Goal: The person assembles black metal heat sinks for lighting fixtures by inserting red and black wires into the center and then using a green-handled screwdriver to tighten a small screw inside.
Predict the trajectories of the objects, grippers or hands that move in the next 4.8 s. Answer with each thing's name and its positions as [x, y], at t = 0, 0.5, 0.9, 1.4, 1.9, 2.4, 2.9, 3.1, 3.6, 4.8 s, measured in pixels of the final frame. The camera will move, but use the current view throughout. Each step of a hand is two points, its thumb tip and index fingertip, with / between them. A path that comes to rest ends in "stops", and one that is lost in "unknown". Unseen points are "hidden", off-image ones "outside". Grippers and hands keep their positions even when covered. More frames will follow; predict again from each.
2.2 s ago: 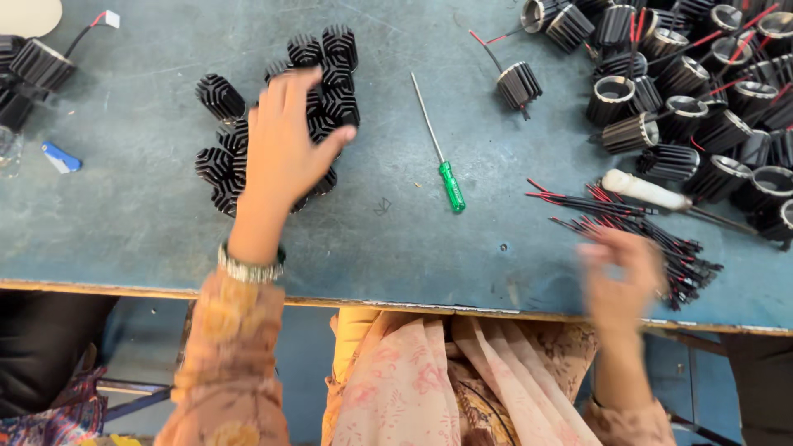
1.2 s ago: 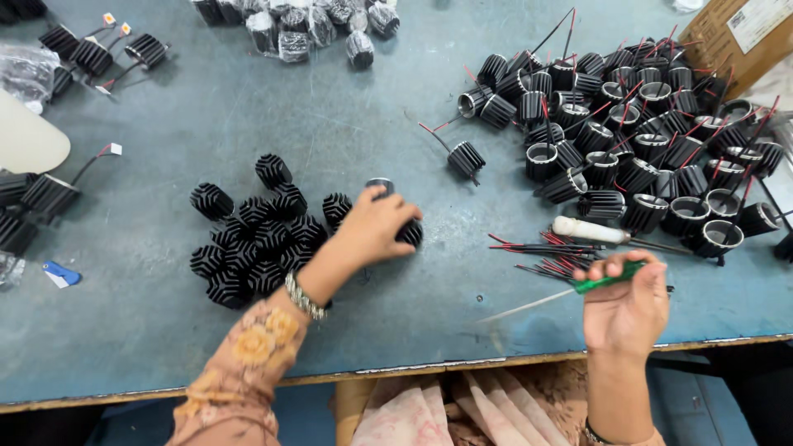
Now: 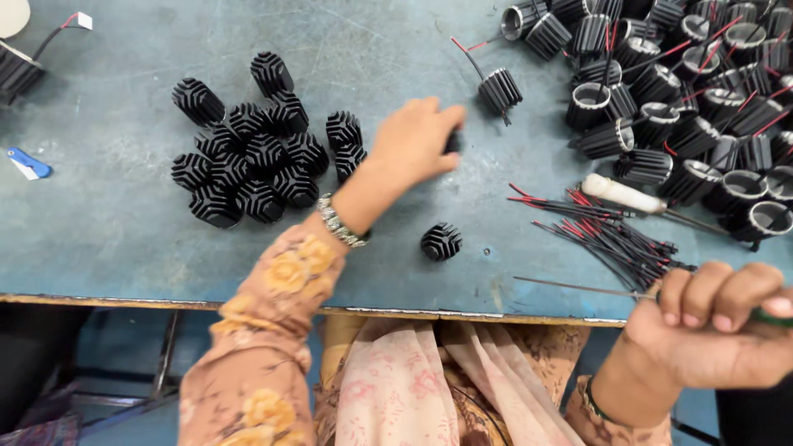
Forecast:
green-handled screwdriver: [669, 299] [628, 274] [633, 297] [634, 302] [662, 326] [675, 332] [587, 279] [559, 261] [513, 230] [473, 260]
black finned heat sink: [441, 242] [441, 242] [441, 242] [462, 236] [455, 220] [459, 219] [461, 228] [458, 230] [457, 238] [457, 237]
black finned heat sink: [451, 139] [419, 141] stops
left hand: [454, 158]/[454, 129] [459, 269]/[464, 202] [438, 272]/[477, 222] [465, 290]/[483, 218] [461, 266]/[473, 221] [463, 259]/[477, 220] [459, 275]/[482, 232] [462, 278]/[485, 232] [480, 271]/[477, 224] [474, 263]/[472, 243]
right hand: outside/[761, 308] outside/[736, 303] [792, 370]/[717, 350] [759, 356]/[715, 366] [741, 357]/[718, 376] [735, 365]/[719, 382] [713, 366]/[687, 349] [700, 316]/[652, 306] [605, 206]/[571, 229] [506, 285]/[515, 296]

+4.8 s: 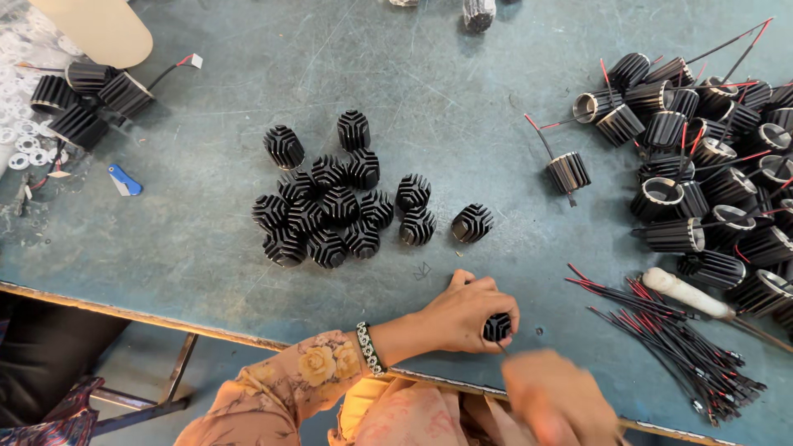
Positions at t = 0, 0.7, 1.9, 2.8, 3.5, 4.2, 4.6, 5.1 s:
green-handled screwdriver: [515, 363] hidden hidden [542, 321] [494, 372] outside outside outside
black finned heat sink: [497, 326] [490, 330] hidden [487, 331] [482, 327] [487, 302] [490, 287] [478, 267]
left hand: [508, 351]/[509, 329] [503, 348]/[514, 320] [498, 349]/[508, 323] [496, 354]/[503, 336] [483, 371]/[496, 332] [486, 347]/[502, 321] [482, 301]/[499, 260] [461, 240]/[496, 242]
right hand: [548, 397]/[553, 405] [513, 310]/[524, 326] [499, 324]/[499, 340] [616, 290]/[597, 324] outside [497, 338]/[504, 353] outside outside

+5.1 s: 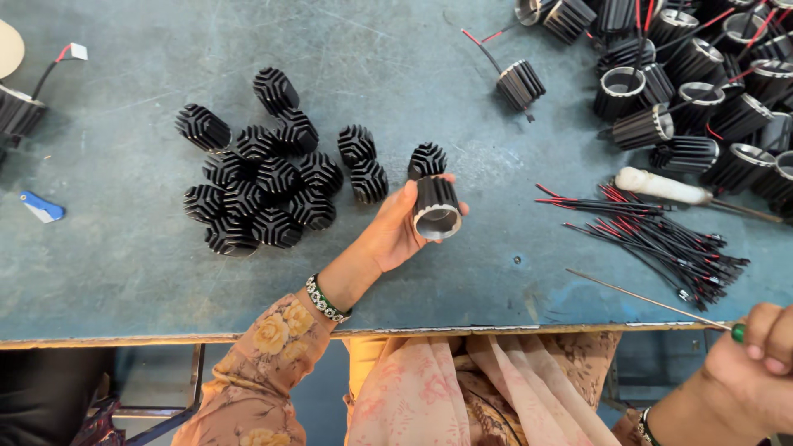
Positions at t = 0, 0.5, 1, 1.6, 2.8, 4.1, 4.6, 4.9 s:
green-handled screwdriver: [731, 330] [736, 303] [511, 200] [474, 184] stops
black finned heat sink: [436, 207] [459, 219] [438, 197] [460, 238] [442, 215] [449, 229] [454, 234] [455, 236]
red and black wire: hidden hidden hidden hidden [535, 242] [495, 249] [495, 255] [491, 259]
left hand: [410, 183]/[450, 176] [468, 244]/[454, 188] [458, 225]/[428, 172] [460, 272]/[475, 211] [440, 238]/[454, 200] [446, 253]/[460, 213] [453, 251]/[464, 216] [454, 254]/[465, 219]
right hand: outside/[782, 379] outside [530, 239]/[525, 231] [630, 243]/[640, 233] [553, 251]/[555, 246] [523, 261]/[505, 258] [519, 265]/[511, 261] [508, 265]/[511, 263]

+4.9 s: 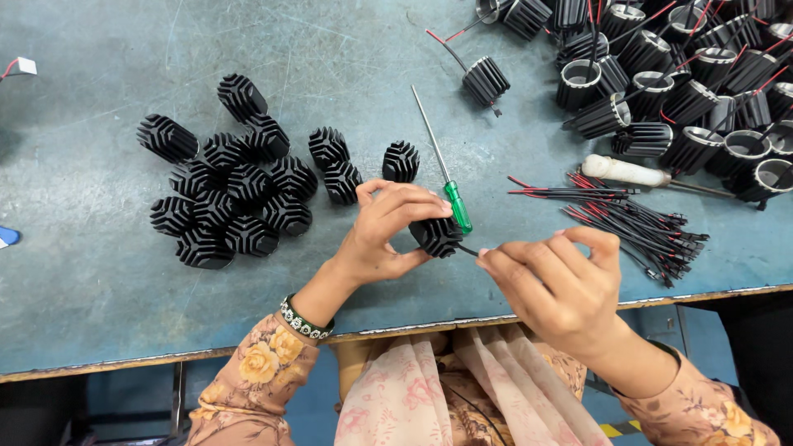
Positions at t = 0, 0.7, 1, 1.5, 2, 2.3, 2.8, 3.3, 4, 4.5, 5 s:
black finned heat sink: [435, 233] [436, 231] [441, 236] [438, 235] [477, 238] [505, 245] [507, 229] [507, 225] [506, 203] [641, 252] outside
red and black wire: [471, 251] [478, 235] [472, 237] [473, 239] [570, 240] [552, 266] [524, 253] [515, 267] [506, 259] [719, 231] outside
left hand: [435, 251]/[443, 215] [440, 256]/[445, 210] [438, 254]/[449, 216] [440, 259]/[446, 213] [477, 273]/[491, 213] [500, 253]/[527, 228] [503, 225]/[528, 213] [502, 217]/[521, 211] [490, 189]/[508, 200] [508, 224]/[518, 224] [508, 233]/[516, 227]
right hand: [488, 257]/[491, 254] [500, 241]/[497, 245] [487, 254]/[477, 244] [507, 260]/[493, 254] [579, 222]/[569, 217] [565, 244]/[572, 226] [569, 186]/[543, 170] [545, 193]/[509, 182] [514, 245]/[500, 237] [671, 248]/[674, 245] outside

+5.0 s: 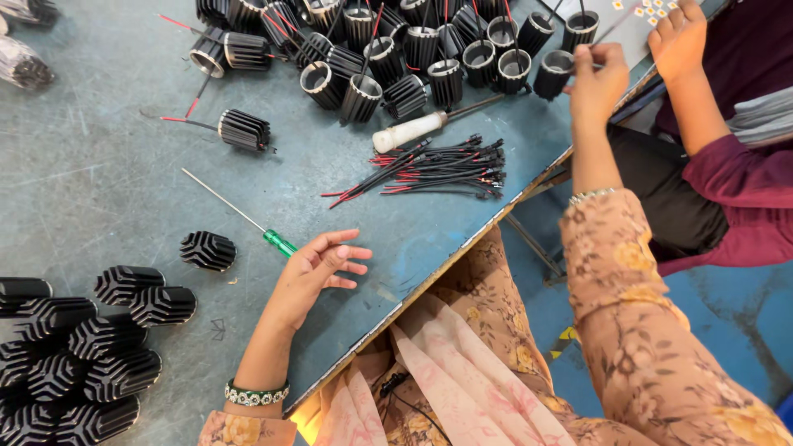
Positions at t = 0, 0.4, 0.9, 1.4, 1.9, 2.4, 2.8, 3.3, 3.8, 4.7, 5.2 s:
green-handled screwdriver: [266, 233] [266, 233] [266, 233] [266, 233] [266, 233] [266, 233] [266, 233] [275, 236] [481, 226] [449, 285] [358, 274]
black finned heat sink: [554, 74] [523, 46] stops
black finned heat sink: [208, 250] [208, 250] [208, 250] [208, 250] [208, 250] [208, 250] [194, 237] [236, 239] [316, 271] [339, 282] [344, 278]
red and black wire: [597, 40] outside outside outside hidden hidden hidden hidden hidden hidden hidden
black heat sink with wire: [580, 31] [580, 31] [568, 28] [542, 14] [527, 12] stops
left hand: [343, 250]/[355, 235] [341, 250]/[353, 235] [335, 247]/[348, 234] [336, 248]/[350, 235] [345, 252]/[355, 231] [160, 270]/[132, 238] [222, 238]/[166, 211] [271, 252]/[202, 226] [334, 297]/[310, 233] [348, 300]/[343, 247] [354, 299]/[345, 245]
right hand: [578, 45]/[581, 55] [560, 37]/[576, 25] [560, 42]/[584, 2] [537, 26]/outside [541, 60]/[547, 65] [401, 163]/[395, 155] [388, 179]/[388, 173] [296, 251]/[292, 230] [604, 184]/[552, 202] [537, 311]/[533, 310] [456, 283]/[426, 293]

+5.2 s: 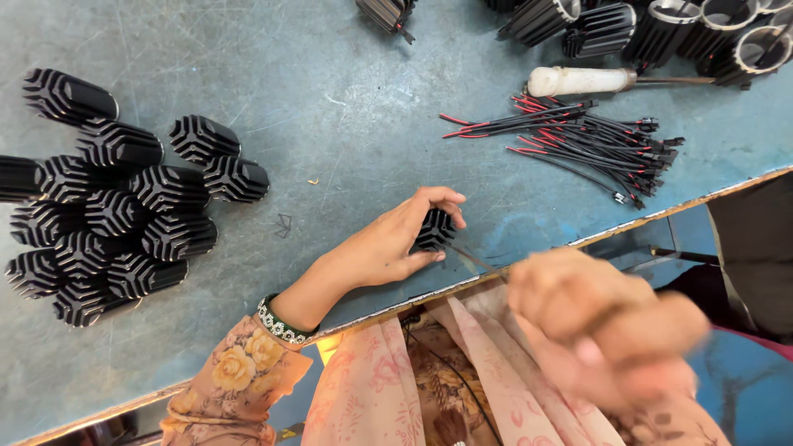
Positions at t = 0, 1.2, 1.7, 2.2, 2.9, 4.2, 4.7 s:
green-handled screwdriver: [514, 280] [512, 309] hidden hidden hidden [471, 257] [445, 357]
black finned heat sink: [434, 230] [441, 233] [436, 223] [441, 234] [439, 242] [439, 252] [436, 261]
left hand: [439, 259]/[458, 199] [468, 252]/[462, 212] [455, 245]/[456, 206] [455, 249]/[458, 224] [449, 265]/[453, 234] [453, 271]/[461, 242] [446, 299]/[453, 256]
right hand: [686, 382]/[603, 351] [621, 364]/[579, 352] [456, 367]/[457, 330] [522, 206]/[505, 236] [577, 434]/[561, 388] [571, 202]/[552, 244] outside/[523, 445]

